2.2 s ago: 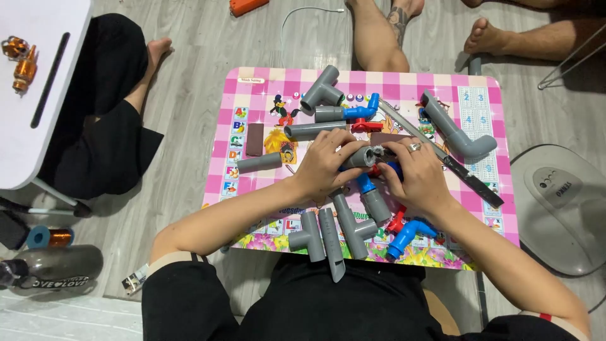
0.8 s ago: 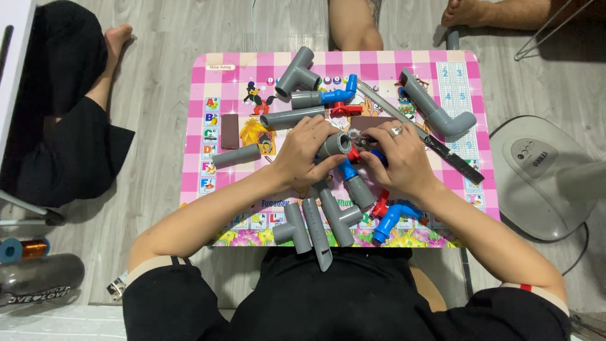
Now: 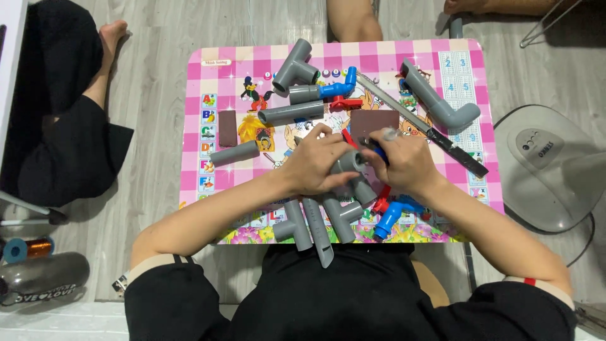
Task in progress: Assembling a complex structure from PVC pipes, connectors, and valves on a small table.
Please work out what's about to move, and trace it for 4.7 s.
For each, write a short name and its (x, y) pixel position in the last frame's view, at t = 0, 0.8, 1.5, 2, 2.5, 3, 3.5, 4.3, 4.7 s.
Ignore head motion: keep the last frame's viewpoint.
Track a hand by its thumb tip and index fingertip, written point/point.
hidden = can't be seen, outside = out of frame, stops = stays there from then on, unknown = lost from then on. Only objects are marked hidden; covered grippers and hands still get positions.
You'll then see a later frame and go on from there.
gray PVC connector with insert: (348, 163) (331, 133) (334, 132) outside (200, 45) (312, 120) (314, 130) (291, 226) (306, 212)
blue-handled cutters: (376, 149) (384, 142) (397, 140) (400, 139) (402, 137) (405, 136) (386, 145) (403, 140) (403, 140)
gray pipe with slanted tip: (318, 230) (318, 230) (318, 230) (318, 230) (318, 230) (318, 230) (318, 230) (318, 230) (331, 226)
left hand: (361, 179)/(357, 152) (347, 142)/(342, 118) (345, 142)/(342, 118) outside (215, 61)/(211, 36) (317, 122)/(320, 98) (325, 137)/(324, 109) (302, 264)/(316, 203) (323, 226)/(324, 216)
right hand: (360, 155)/(370, 139) (367, 140)/(376, 121) (381, 135)/(386, 126) outside (576, 41)/(552, 57) (381, 135)/(384, 125) (394, 134)/(383, 134) (406, 248)/(395, 213) (388, 211)/(382, 205)

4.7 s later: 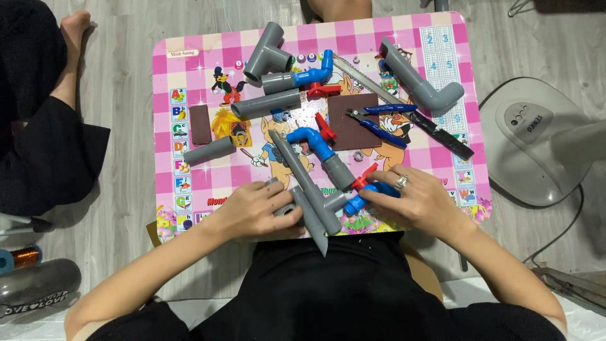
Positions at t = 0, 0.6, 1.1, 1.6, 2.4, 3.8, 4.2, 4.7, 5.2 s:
gray PVC connector with insert: (282, 207) (281, 134) (290, 140) (283, 157) (283, 159) (286, 161) (290, 164) (293, 161) (287, 153)
blue-handled cutters: (380, 121) (380, 121) (380, 121) (380, 121) (380, 121) (380, 121) (380, 121) (380, 121) (365, 127)
small gray plastic piece: (358, 157) hidden hidden (322, 143) (312, 150) (314, 152) (318, 152) (322, 155) (309, 141)
left hand: (302, 220)/(302, 210) (289, 145)/(289, 111) (309, 148)/(292, 112) (310, 151)/(312, 145) (311, 150)/(306, 142) (314, 151)/(310, 151) (317, 152)/(313, 151) (320, 156)/(316, 154) (309, 142)/(304, 138)
right hand: (370, 198)/(363, 193) (350, 157)/(348, 151) (343, 141)/(333, 134) (331, 144)/(327, 135) (327, 152)/(322, 150) (335, 142)/(334, 130) (328, 148)/(327, 148) (327, 147)/(331, 154) (382, 109)/(362, 94)

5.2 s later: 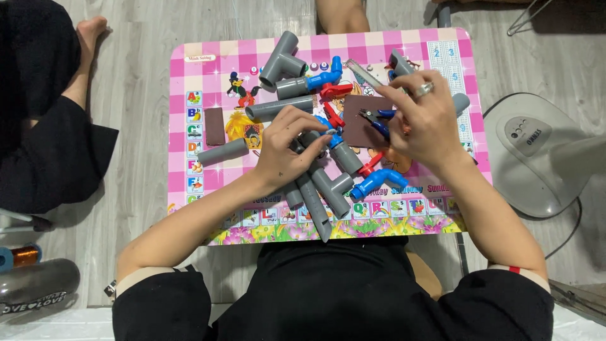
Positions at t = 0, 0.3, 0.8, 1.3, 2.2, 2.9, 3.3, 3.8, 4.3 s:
gray PVC connector with insert: (309, 142) (311, 146) (313, 145) (313, 147) (312, 150) (313, 150) (313, 149) stops
blue-handled cutters: (383, 122) (383, 124) (377, 122) (362, 130) (360, 139) (359, 140) (358, 139) (359, 137) (362, 143)
right hand: (397, 108)/(380, 93) (385, 133)/(398, 128) (379, 135)/(383, 123) (356, 139)/(370, 129) (353, 140)/(356, 124) (355, 143)/(350, 118) (351, 141)/(352, 122) (354, 139)/(353, 116) (356, 145)/(355, 120)

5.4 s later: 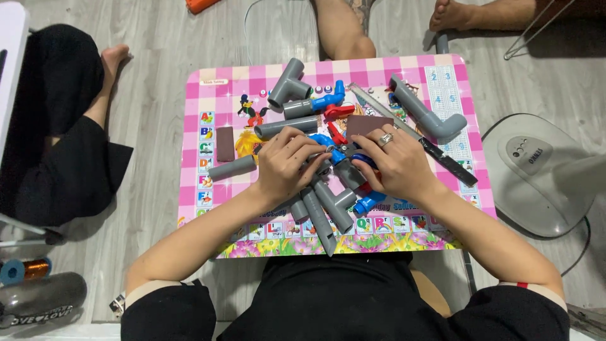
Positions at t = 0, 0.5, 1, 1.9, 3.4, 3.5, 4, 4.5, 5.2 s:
blue-handled cutters: (360, 156) (358, 157) (357, 158) (360, 154) (366, 162) (368, 162) (368, 163) (367, 171) (370, 165)
small gray plastic piece: (330, 150) (330, 148) (330, 150) (331, 149) (337, 156) stops
left hand: (327, 147)/(325, 147) (327, 148)/(325, 144) (327, 149)/(324, 147) (330, 150)/(323, 148) (336, 156)/(332, 154) (336, 155)/(331, 154) (334, 154)/(334, 154) (334, 157)/(338, 158) (333, 154)/(333, 152)
right hand: (351, 159)/(355, 138) (351, 157)/(358, 139) (352, 160)/(359, 145) (351, 156)/(355, 132) (357, 167)/(359, 150) (357, 166)/(360, 153) (359, 167)/(361, 148) (357, 175)/(360, 155) (356, 169)/(364, 149)

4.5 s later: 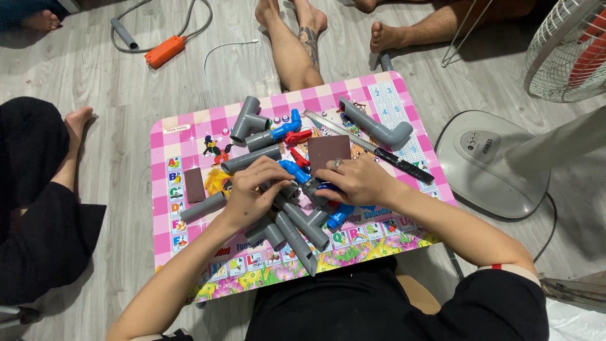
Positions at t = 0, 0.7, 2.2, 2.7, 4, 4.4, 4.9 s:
blue-handled cutters: (325, 187) (326, 181) (327, 167) (325, 172) (316, 182) stops
small gray plastic piece: (294, 182) (294, 181) (285, 169) stops
left hand: (290, 179)/(293, 179) (290, 176)/(289, 175) (284, 170)/(283, 167) (279, 168)/(280, 164) (280, 171)/(278, 167) stops
right hand: (316, 192)/(317, 173) (314, 187)/(319, 167) (315, 179)/(321, 157) (313, 178)/(316, 158) (310, 181)/(300, 172) stops

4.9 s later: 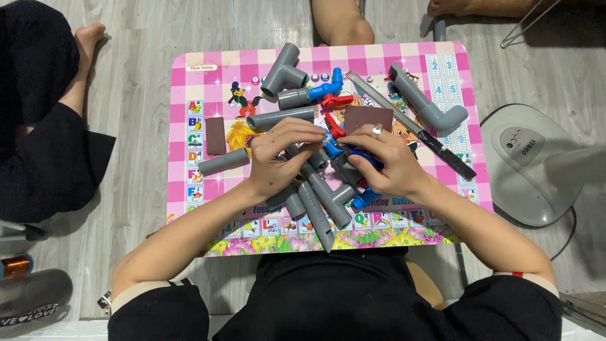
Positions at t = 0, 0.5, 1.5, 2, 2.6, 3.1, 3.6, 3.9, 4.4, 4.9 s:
gray PVC connector with insert: (312, 156) (315, 157) (318, 156) (320, 156) (326, 158) (320, 155) (317, 157) (317, 157) (312, 159) (313, 159)
left hand: (321, 139)/(324, 136) (318, 140)/(327, 144) (319, 139)/(328, 143) (320, 139)/(329, 141) (327, 139)/(334, 142) (325, 139)/(329, 140) (319, 139)/(328, 141) (321, 139)/(328, 142) (325, 147)/(326, 134) (329, 149)/(328, 138)

